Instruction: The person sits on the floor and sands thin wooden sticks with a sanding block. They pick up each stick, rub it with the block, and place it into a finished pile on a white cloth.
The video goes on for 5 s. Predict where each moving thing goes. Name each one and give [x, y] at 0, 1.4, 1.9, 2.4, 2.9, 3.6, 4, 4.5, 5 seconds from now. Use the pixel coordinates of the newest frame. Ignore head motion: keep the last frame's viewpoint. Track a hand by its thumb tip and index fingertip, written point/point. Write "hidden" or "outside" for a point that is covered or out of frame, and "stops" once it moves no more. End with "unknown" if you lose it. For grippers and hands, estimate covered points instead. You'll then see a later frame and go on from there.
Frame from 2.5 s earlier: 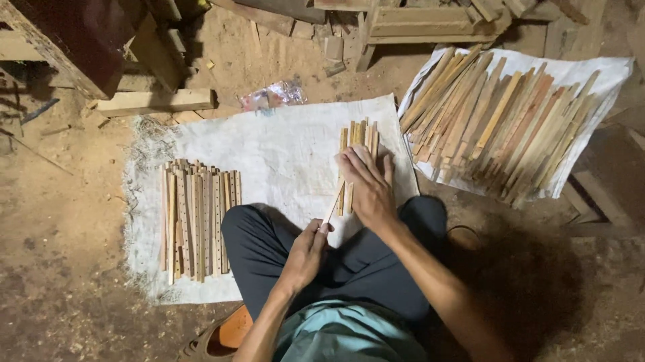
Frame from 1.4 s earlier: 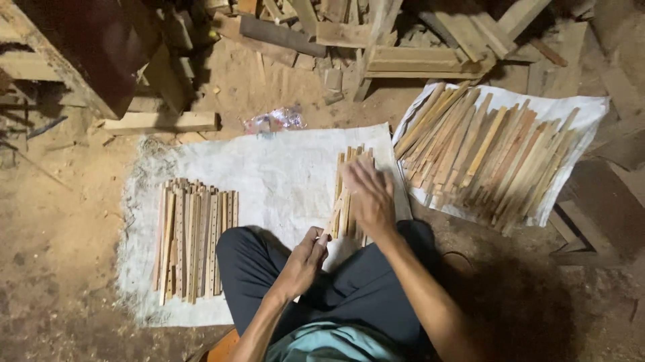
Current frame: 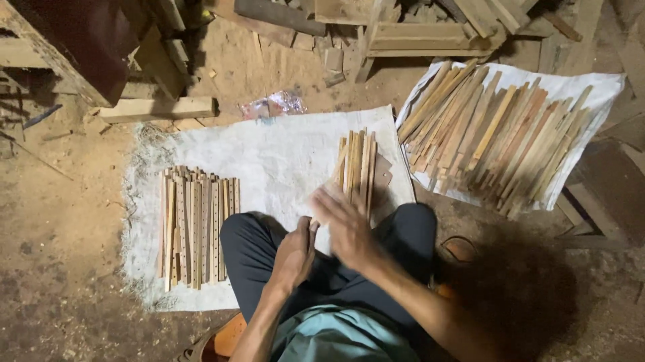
small square sandpaper piece: [326, 198] [323, 206] [324, 220] [311, 209] [342, 179] [351, 173] [350, 169] [320, 201] [343, 176]
thin pale pinkish wooden stick with holes: [330, 187] [333, 210] [331, 220] [323, 189] [328, 201] [330, 203] [329, 202] [325, 191] [327, 202]
left hand: [312, 227]/[314, 233] [339, 230]/[334, 231] [310, 221]/[309, 202] [308, 227]/[304, 218] [313, 235]/[312, 234] [314, 235]/[312, 231] [314, 236]/[312, 234] [310, 233]/[312, 239] [318, 238]/[313, 239]
right hand: [337, 217]/[315, 193] [330, 209]/[330, 194] [328, 221]/[311, 215] [315, 223]/[307, 215] [343, 202]/[327, 182] [357, 191]/[338, 169] [364, 191]/[338, 166] [335, 211]/[312, 195] [353, 199]/[328, 177]

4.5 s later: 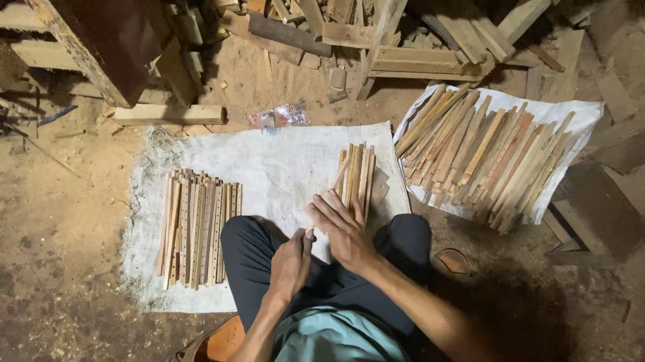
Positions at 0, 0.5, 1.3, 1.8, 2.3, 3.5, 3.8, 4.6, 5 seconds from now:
small square sandpaper piece: [321, 208] [344, 186] [348, 183] [356, 170] [335, 201] [213, 241] [199, 256] [226, 239] [323, 213]
thin pale pinkish wooden stick with holes: [326, 198] [328, 209] [332, 210] [331, 209] [332, 206] [225, 248] [208, 260] [229, 241] [229, 241]
left hand: [310, 238]/[311, 244] [317, 242]/[312, 245] [318, 242]/[316, 251] [316, 239]/[315, 240] [321, 238]/[320, 238] [210, 284]/[204, 277] [190, 290]/[184, 287] [227, 264]/[216, 253] [308, 233]/[304, 226]
right hand: [335, 218]/[314, 202] [353, 208]/[330, 185] [356, 204]/[334, 182] [363, 195]/[340, 167] [343, 220]/[324, 194] [217, 235]/[217, 233] [195, 251]/[202, 246] [225, 229]/[241, 225] [321, 207]/[329, 208]

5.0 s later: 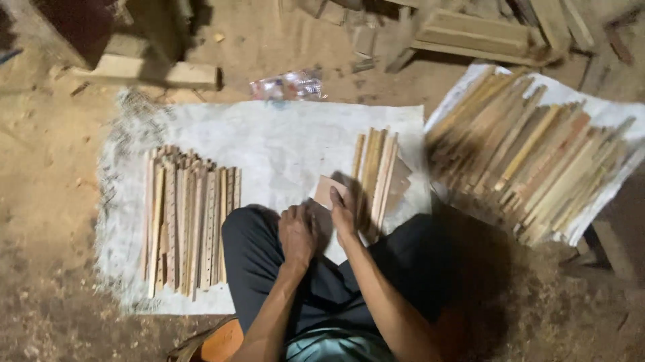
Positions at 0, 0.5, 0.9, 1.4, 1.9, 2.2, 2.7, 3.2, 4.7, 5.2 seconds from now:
small square sandpaper piece: [330, 192] [363, 199] [362, 196] [377, 179] [390, 208] [416, 192] [359, 238] [406, 188] [372, 216] [420, 169]
thin yellowish wooden stick with holes: [365, 173] [365, 173] [365, 173] [377, 170] [368, 187] [374, 213] [372, 205] [370, 205] [369, 205] [375, 206]
left hand: [313, 219]/[309, 210] [353, 217]/[349, 210] [358, 213]/[347, 213] [368, 220]/[359, 217] [355, 247]/[355, 238] [356, 273]/[348, 268] [346, 266]/[336, 260] [350, 259]/[341, 262] [345, 262]/[338, 270] [351, 264]/[340, 265]
right hand: [328, 188]/[337, 186] [364, 194]/[369, 192] [365, 190]/[370, 193] [380, 175]/[378, 172] [387, 225]/[380, 204] [410, 219]/[395, 198] [371, 251]/[353, 229] [388, 216]/[379, 194] [372, 233]/[354, 215] [407, 189]/[398, 162]

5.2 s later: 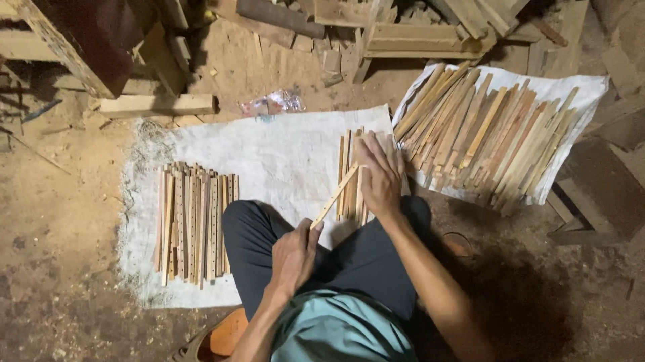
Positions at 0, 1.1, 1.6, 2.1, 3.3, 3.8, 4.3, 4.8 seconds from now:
small square sandpaper piece: [369, 149] [363, 158] [326, 201] [346, 172] [365, 149] [339, 180] [334, 181] [363, 141]
thin yellowish wooden stick with holes: [341, 188] [338, 187] [338, 180] [336, 182] [339, 188] [331, 188] [329, 178] [337, 187]
right hand: [361, 166]/[350, 145] [358, 181]/[342, 162] [334, 218]/[313, 199] [345, 195]/[328, 176] [363, 167]/[348, 147] [339, 191]/[326, 177] [337, 197]/[317, 187] [362, 162]/[344, 142]

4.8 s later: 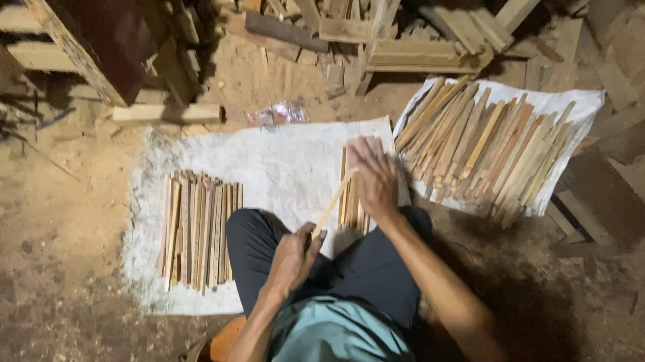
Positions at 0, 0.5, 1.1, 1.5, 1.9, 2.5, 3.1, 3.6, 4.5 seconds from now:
small square sandpaper piece: [364, 152] [344, 176] [344, 175] [344, 188] [340, 189] [332, 211] [359, 171] [339, 200] [346, 182]
thin yellowish wooden stick with holes: [339, 195] [334, 190] [333, 188] [331, 183] [337, 196] [348, 210] [338, 196] stops
left hand: [323, 235]/[318, 242] [320, 233]/[315, 236] [321, 231]/[320, 231] [320, 228]/[326, 233] [334, 233]/[332, 232] [320, 223]/[311, 190] [313, 238]/[311, 234] [310, 241]/[309, 236] [309, 240]/[308, 242]
right hand: [363, 172]/[345, 152] [343, 192]/[328, 175] [343, 191]/[329, 177] [337, 196]/[336, 174] [340, 191]/[329, 184] [338, 206]/[336, 208] [356, 185]/[342, 169] [340, 208]/[326, 193] [351, 199]/[329, 184]

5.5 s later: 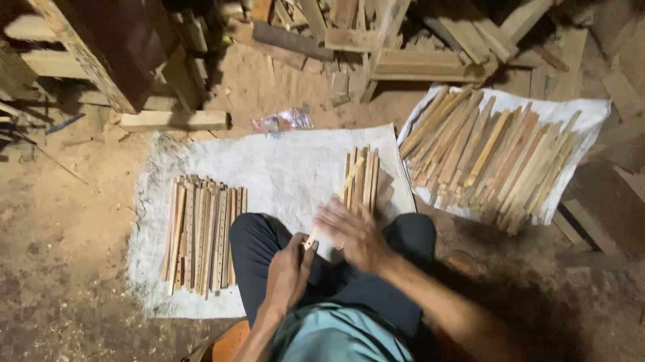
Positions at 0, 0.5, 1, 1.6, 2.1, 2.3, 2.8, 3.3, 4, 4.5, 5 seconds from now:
small square sandpaper piece: [332, 216] [369, 171] [338, 205] [355, 179] [338, 205] [351, 180] [352, 188] [329, 214] [334, 210] [336, 207] [361, 169]
right hand: [339, 228]/[320, 212] [367, 186]/[349, 173] [347, 217]/[325, 200] [355, 194]/[336, 181] [339, 211]/[323, 200] [349, 196]/[331, 184] [357, 205]/[336, 184] [339, 223]/[316, 208] [343, 215]/[323, 204] [345, 216]/[322, 205] [359, 188]/[345, 171]

